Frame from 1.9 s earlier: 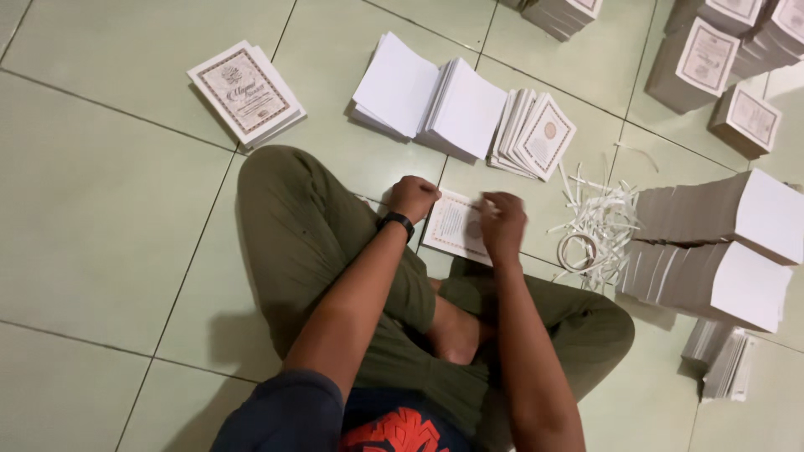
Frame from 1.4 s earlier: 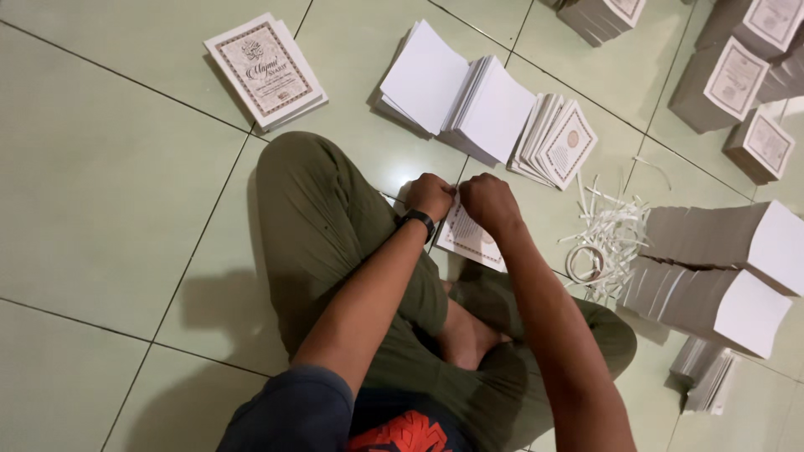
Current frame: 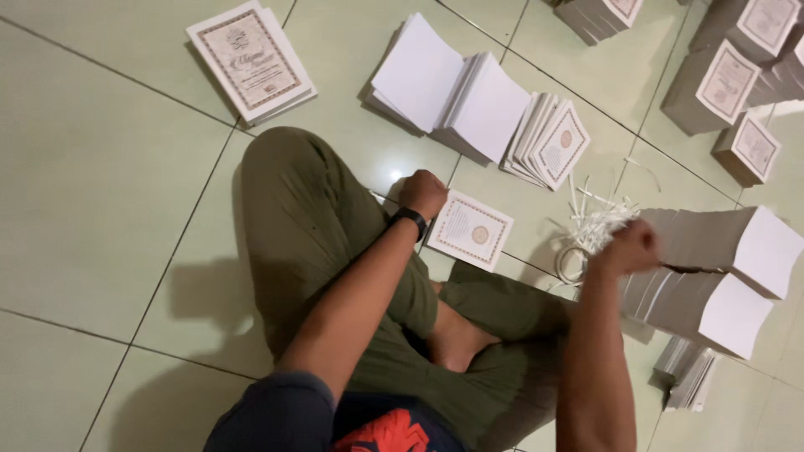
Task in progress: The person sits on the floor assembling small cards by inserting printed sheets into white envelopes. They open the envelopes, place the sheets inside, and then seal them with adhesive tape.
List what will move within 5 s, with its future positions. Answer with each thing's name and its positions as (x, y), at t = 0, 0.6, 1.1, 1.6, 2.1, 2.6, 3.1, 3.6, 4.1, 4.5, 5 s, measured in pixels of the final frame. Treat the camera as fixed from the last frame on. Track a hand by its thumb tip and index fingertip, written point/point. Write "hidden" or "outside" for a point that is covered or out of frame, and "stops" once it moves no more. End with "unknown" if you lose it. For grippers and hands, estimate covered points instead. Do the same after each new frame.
folded white sheet with gold ornamental print: (491, 107) (491, 107) (499, 102) (503, 105) (544, 210) (531, 256) (536, 264) (560, 275) (568, 275) (541, 283) (507, 284)
left hand: (442, 189)/(446, 192) (472, 144)/(483, 134) (470, 132)/(477, 131) (485, 134)/(487, 132) (525, 244)/(512, 225) (525, 251)/(530, 222) (498, 256)/(494, 247) (503, 273)/(505, 256) (520, 271)/(524, 243) (529, 309)/(525, 256) (481, 285)/(479, 267)
right hand: (640, 223)/(632, 223) (644, 250)/(635, 257) (630, 249)/(626, 252) (622, 249)/(616, 252) (608, 256)/(548, 240) (563, 307)/(584, 289) (589, 334)/(605, 311) (637, 346)/(666, 323) (642, 344)/(675, 322) (613, 338)/(659, 318) (582, 339)/(617, 319)

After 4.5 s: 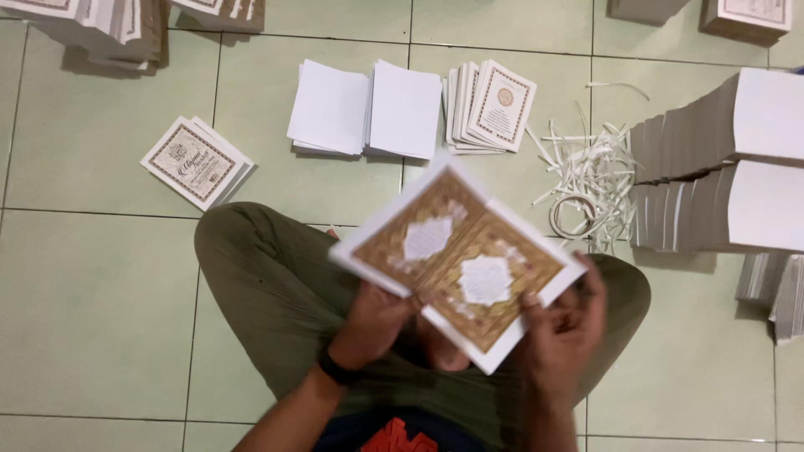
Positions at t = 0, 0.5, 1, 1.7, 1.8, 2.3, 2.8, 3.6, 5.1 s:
folded white sheet with gold ornamental print: (457, 261) (435, 272) (433, 282) (445, 311) (441, 291) (439, 221) (437, 211) (438, 203) (438, 203)
left hand: (432, 294)/(418, 243) (401, 283)/(406, 265) (410, 302)/(404, 274) (407, 295)/(407, 258) (410, 271)/(407, 248) (400, 213)/(386, 198) (398, 208)/(394, 205) stops
right hand: (525, 295)/(578, 256) (500, 306)/(540, 271) (486, 315)/(529, 281) (486, 311)/(496, 290) (479, 298)/(487, 280) (474, 228)/(482, 213) (474, 223)/(480, 215) (474, 217)/(480, 208) (475, 214)/(482, 206)

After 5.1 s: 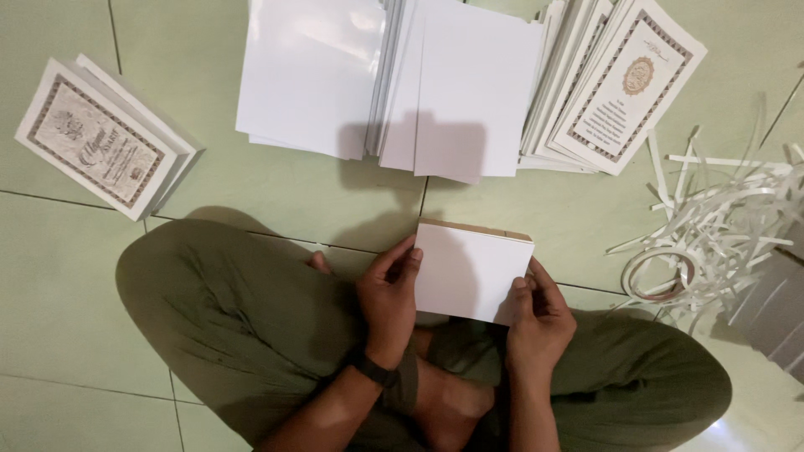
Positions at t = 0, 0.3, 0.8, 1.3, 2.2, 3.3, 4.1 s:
folded white sheet with gold ornamental print: (470, 274) (470, 273) (472, 274) (471, 273) (472, 274) (461, 280) (461, 288)
left hand: (416, 252)/(414, 239) (417, 252)/(414, 238) (417, 252)/(416, 239) (416, 251)/(415, 237) (418, 251)/(415, 237) (452, 241)/(421, 227) (414, 257)/(404, 246)
right hand: (521, 280)/(535, 261) (522, 281)/(533, 261) (522, 279)/(537, 257) (521, 281)/(536, 257) (523, 279)/(534, 256) (468, 249)/(535, 249) (533, 247)/(534, 254)

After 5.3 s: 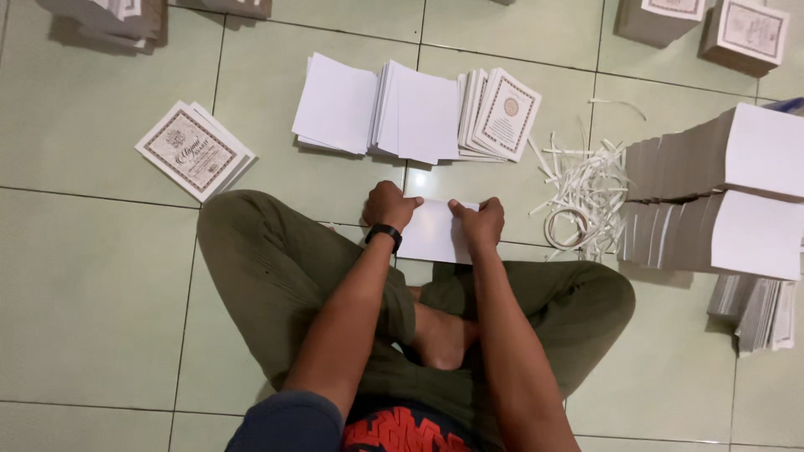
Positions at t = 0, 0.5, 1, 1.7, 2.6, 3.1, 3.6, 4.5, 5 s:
prayer booklet with gold medallion page: (437, 231) (444, 230) (454, 228) (481, 275) (460, 286) (444, 290) (443, 292) (452, 291) (446, 295)
folded white sheet with gold ornamental print: (437, 231) (445, 231) (460, 232) (448, 287) (358, 312) (351, 322) (351, 320) (348, 338) (349, 329)
left hand: (422, 202)/(402, 201) (435, 216)/(431, 198) (455, 232)/(447, 213) (408, 247)/(465, 239) (451, 259)/(426, 252) (431, 281)/(416, 265) (429, 270)/(415, 249) (417, 340)/(404, 273) (457, 277)/(445, 253)
right hand: (449, 205)/(476, 213) (471, 244)/(499, 244) (489, 239)/(510, 235) (478, 352)/(487, 335) (387, 428)/(389, 408) (486, 340)/(542, 321) (503, 340)/(547, 336) (423, 386)/(428, 376) (477, 385)/(499, 361)

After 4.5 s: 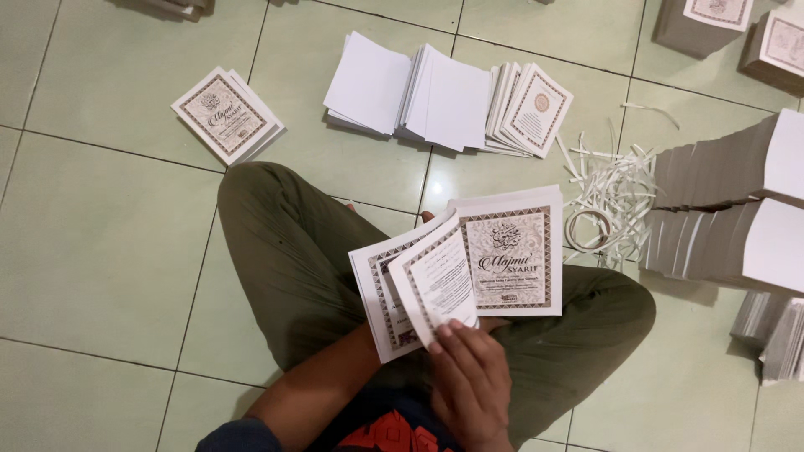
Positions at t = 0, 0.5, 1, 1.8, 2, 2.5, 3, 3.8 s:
prayer booklet with gold medallion page: (471, 266) (463, 274) (465, 276) (578, 304) (620, 305) (798, 242) (781, 244) (781, 244)
folded white sheet with gold ornamental print: (361, 301) (359, 301) (373, 301) (577, 304) (619, 304) (798, 240) (781, 243) (781, 243)
left hand: (431, 308)/(423, 243) (474, 260)/(465, 233) (458, 270)/(444, 223) (593, 285)/(584, 260) (639, 312)/(630, 267) outside/(775, 251) (792, 280)/(751, 252) (693, 280)/(703, 287)
right hand: (433, 356)/(441, 342) (489, 360)/(515, 336) (541, 322)/(603, 303) (674, 366)/(642, 318) (665, 360)/(672, 337) outside (752, 304)/outside (731, 309)/(780, 302)

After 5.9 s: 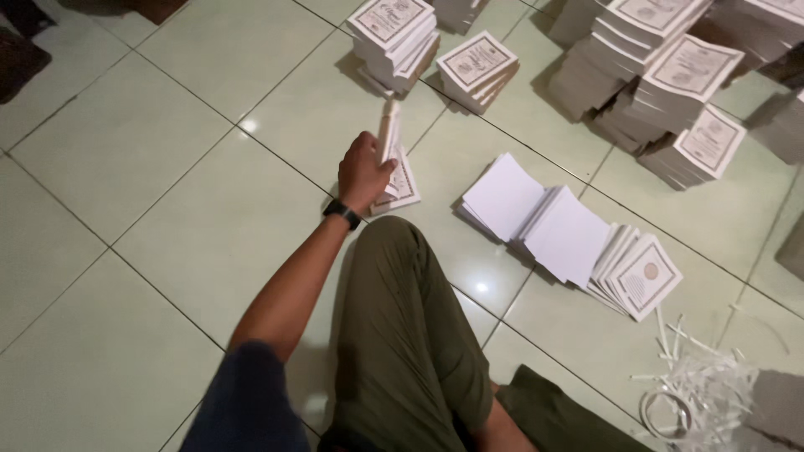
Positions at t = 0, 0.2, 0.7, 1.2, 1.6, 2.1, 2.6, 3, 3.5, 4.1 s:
Majmu Syarif prayer booklet: (388, 136) (469, 213) (572, 423) (621, 442) outside outside outside outside outside outside
left hand: (394, 162)/(377, 148) (439, 208)/(445, 211) (537, 384)/(548, 340) outside/(578, 423) outside/(601, 448) outside outside/(606, 447) outside/(608, 441) outside/(594, 441) outside/(628, 448)
right hand: (670, 446)/(671, 418) (613, 407)/(613, 374) outside/(608, 437) outside outside outside outside outside outside outside

